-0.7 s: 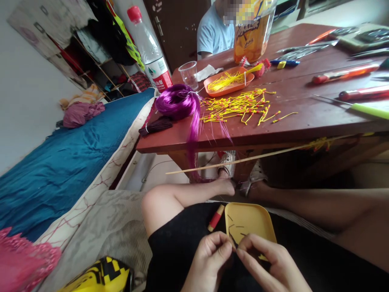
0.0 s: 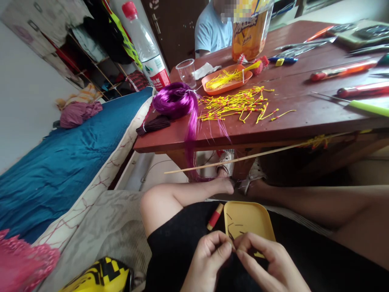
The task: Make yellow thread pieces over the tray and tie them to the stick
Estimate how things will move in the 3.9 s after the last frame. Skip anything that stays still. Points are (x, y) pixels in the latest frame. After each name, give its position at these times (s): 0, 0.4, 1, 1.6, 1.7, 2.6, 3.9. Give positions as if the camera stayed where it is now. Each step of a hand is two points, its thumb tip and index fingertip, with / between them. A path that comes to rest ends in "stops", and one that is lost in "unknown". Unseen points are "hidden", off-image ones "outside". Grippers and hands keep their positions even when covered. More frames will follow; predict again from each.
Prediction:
left hand: (232, 243)/(232, 253) (232, 242)/(231, 252) (234, 243)/(233, 257) (235, 243)/(235, 259) (234, 242)/(234, 258) (228, 241)/(228, 258) (229, 246)/(229, 263)

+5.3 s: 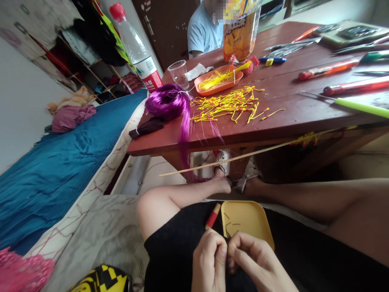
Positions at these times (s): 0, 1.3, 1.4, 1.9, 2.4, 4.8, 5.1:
left hand: (222, 242)/(226, 260) (221, 242)/(226, 260) (221, 241)/(226, 259) (220, 242)/(226, 258) (222, 239)/(227, 255) (241, 257)/(248, 260) (236, 252)/(249, 257)
right hand: (226, 245)/(233, 263) (227, 244)/(233, 261) (225, 245)/(232, 261) (226, 243)/(232, 261) (236, 245)/(232, 251) (251, 246)/(241, 231) (253, 250)/(249, 252)

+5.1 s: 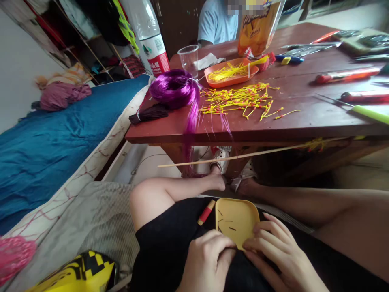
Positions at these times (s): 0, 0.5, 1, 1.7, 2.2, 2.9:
thin thread-wrapped stem: hidden (235, 251) (236, 255) (235, 257) stops
left hand: (230, 249)/(241, 254) (228, 249)/(234, 258) (227, 255)/(232, 261) (231, 260)/(235, 264) stops
right hand: (246, 248)/(243, 249) (246, 253)/(241, 254) (246, 256)/(240, 259) (242, 258)/(239, 258) (239, 260)/(237, 259) (243, 258)/(241, 264)

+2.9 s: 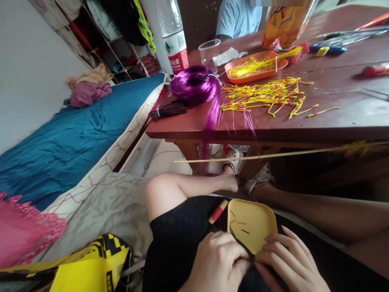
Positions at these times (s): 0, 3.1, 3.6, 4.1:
thin thread-wrapped stem: (252, 259) (239, 218) (244, 223) (250, 229)
red lighter: outside outside (326, 185) (265, 234)
left hand: (245, 259)/(249, 265) (242, 222)/(234, 231) unknown

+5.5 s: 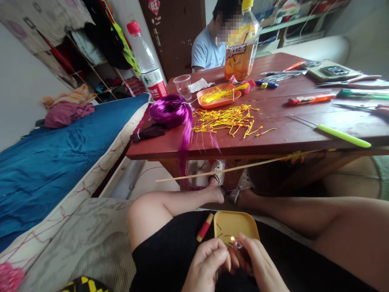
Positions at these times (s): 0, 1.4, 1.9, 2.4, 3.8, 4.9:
thin thread-wrapped stem: (230, 246) hidden (228, 230) (243, 239) (238, 235) (239, 261)
red lighter: (241, 250) (340, 114) stops
yellow thread piece with red bead: (266, 131) hidden hidden (257, 248) (245, 243) (242, 261)
right hand: (241, 235)/(238, 255) (266, 133)/(262, 142) unknown

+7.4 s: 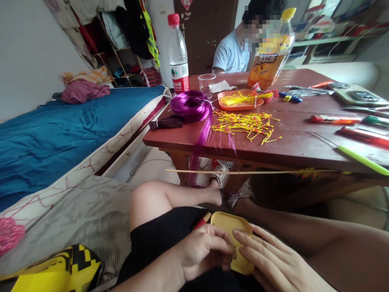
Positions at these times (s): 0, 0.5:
yellow thread piece with red bead: (240, 243) (240, 252)
right hand: (257, 264)/(237, 249) (244, 245)/(237, 240)

